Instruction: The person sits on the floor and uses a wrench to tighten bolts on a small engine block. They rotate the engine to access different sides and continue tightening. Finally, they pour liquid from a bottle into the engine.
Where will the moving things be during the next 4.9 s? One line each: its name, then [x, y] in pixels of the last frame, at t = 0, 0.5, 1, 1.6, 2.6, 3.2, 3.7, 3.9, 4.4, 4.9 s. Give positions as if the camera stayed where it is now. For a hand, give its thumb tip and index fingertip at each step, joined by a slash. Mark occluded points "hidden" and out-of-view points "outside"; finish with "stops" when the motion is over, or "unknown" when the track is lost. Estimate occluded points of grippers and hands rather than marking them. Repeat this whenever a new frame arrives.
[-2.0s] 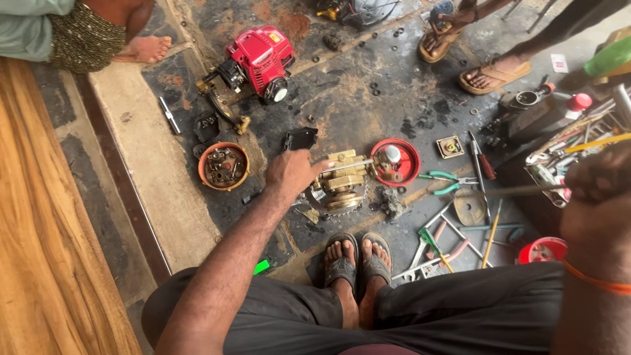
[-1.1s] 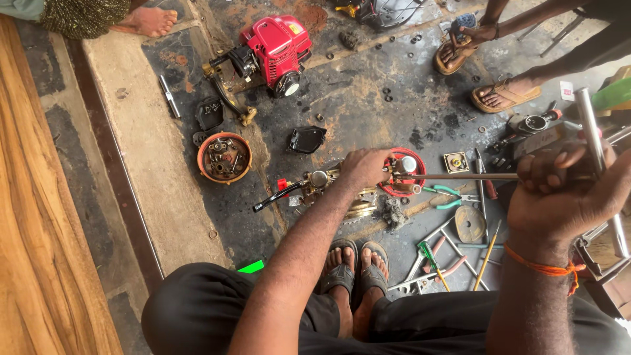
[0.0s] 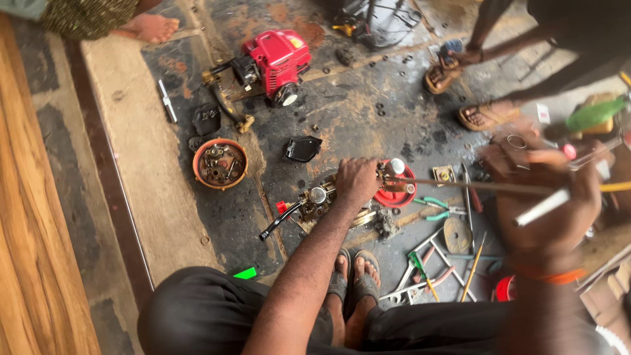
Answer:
T-handle socket wrench: [488, 186] [484, 218] [486, 190] [489, 191] [484, 193] [472, 211] [485, 205] [484, 209] [468, 202] [465, 196]
right hand: [587, 138]/[518, 124] [509, 181]/[483, 180] [542, 171]/[545, 145] [548, 170]/[570, 123] [557, 150]/[512, 121] [495, 256]/[471, 205] [524, 180]/[510, 182] [558, 183]/[537, 188] [534, 172]/[520, 166] [489, 201]/[524, 183]

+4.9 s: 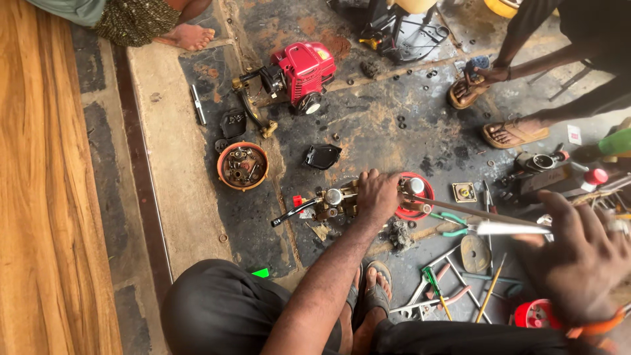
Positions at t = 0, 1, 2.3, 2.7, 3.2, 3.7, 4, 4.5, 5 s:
T-handle socket wrench: [483, 214] [547, 170] [453, 140] [477, 141] [476, 136] [455, 152] [463, 152] [465, 192] [465, 200]
left hand: [401, 198]/[398, 177] [408, 199]/[398, 180] [408, 197]/[393, 186] [412, 206]/[398, 190] [403, 222]/[393, 189] [404, 221]/[393, 190] [403, 223]/[395, 192] [399, 236]/[398, 192] [403, 236]/[392, 194]
right hand: [507, 221]/[545, 206] [600, 132]/[578, 158] [518, 46]/[488, 72] [469, 64]/[462, 73] [537, 78]/[491, 77] [569, 107]/[508, 83] [509, 153]/[513, 104] [520, 241]/[497, 162] [508, 227]/[487, 192]

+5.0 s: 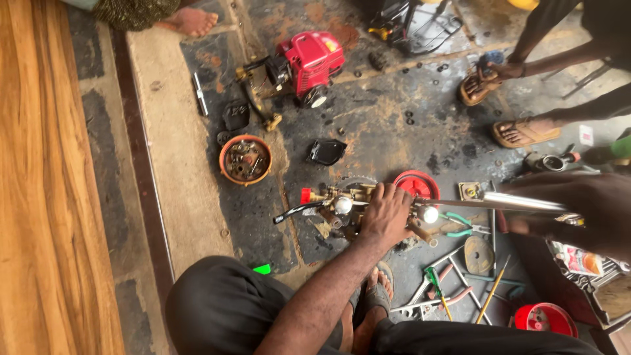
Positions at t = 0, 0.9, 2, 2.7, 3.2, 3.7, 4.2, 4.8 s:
T-handle socket wrench: [480, 204] [498, 204] [509, 161] [527, 217] [523, 231] [511, 218] [514, 208] [566, 225]
left hand: [410, 236]/[401, 193] [398, 209]/[400, 196] [407, 217]/[397, 187] [407, 217]/[395, 181] [407, 218]/[394, 181] [404, 200]/[392, 180] [404, 205]/[390, 180] [408, 205]/[392, 179]
right hand: [524, 234]/[504, 197] [529, 226]/[515, 184] outside/[539, 139] outside/[594, 234] outside/[579, 221] [547, 198]/[554, 201] [605, 189]/[588, 220] outside

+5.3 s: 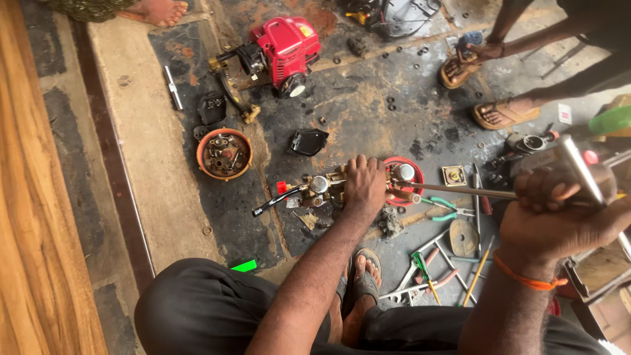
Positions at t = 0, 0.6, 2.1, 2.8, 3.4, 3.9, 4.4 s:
T-handle socket wrench: [498, 194] [475, 203] [517, 219] [496, 204] [544, 211] [476, 142] [442, 121]
right hand: outside/[553, 213] [487, 229]/[519, 203] [523, 215]/[550, 187] [528, 197]/[519, 203] outside/[562, 211] [617, 113]/[534, 128] [527, 67]/[508, 65]

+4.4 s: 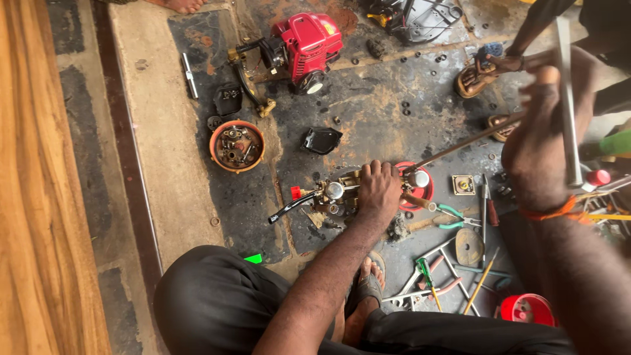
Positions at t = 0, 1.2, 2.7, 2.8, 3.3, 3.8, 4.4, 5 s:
brass engine pump block: [356, 194] [357, 186] [384, 203] [384, 203] [384, 195] [383, 192] [376, 188] [389, 194]
T-handle socket wrench: [488, 132] [599, 130] [296, 262] [314, 263] stops
left hand: [395, 194]/[386, 171] [401, 203]/[393, 160] [317, 189]/[298, 167] [327, 184]/[308, 163] [355, 190]/[330, 176] [356, 190]/[328, 177] [349, 178]/[325, 189] [359, 190]/[335, 184]
right hand: [573, 83]/[548, 79] outside [325, 243]/[328, 240] [346, 240]/[350, 240] [381, 223]/[377, 228] [389, 221]/[389, 224] [384, 214]/[376, 224] [376, 229]/[366, 242]

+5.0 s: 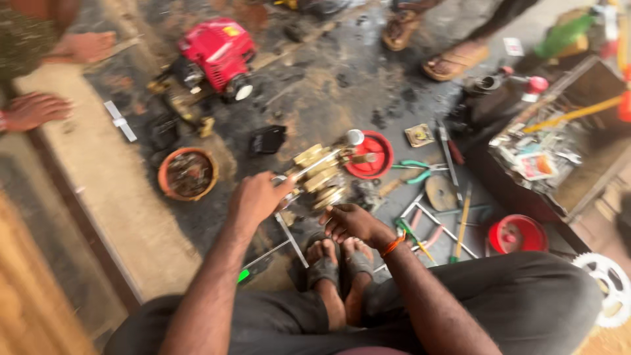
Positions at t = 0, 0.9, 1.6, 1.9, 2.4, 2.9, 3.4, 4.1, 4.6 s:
brass engine pump block: [317, 175] [323, 189] [323, 189] [323, 189] [323, 181] [322, 177] stops
small steel spanner: hidden [405, 265] [409, 250] [442, 176] [360, 163] [359, 159] [357, 162] [355, 165] [382, 196]
left hand: [291, 180]/[272, 182] [229, 217]/[202, 194] [210, 292]/[172, 282] [291, 188]/[261, 170] [315, 189]/[288, 173] [313, 190]/[290, 171] [306, 191]/[290, 173] [303, 191]/[291, 174] [306, 187]/[288, 170]
right hand: [332, 210]/[328, 225] [411, 251]/[413, 246] [399, 241]/[403, 241] [477, 169]/[467, 145] [372, 173]/[382, 171] [370, 170]/[375, 167] [367, 182]/[378, 188] [363, 191]/[369, 187] [373, 215]/[373, 219]

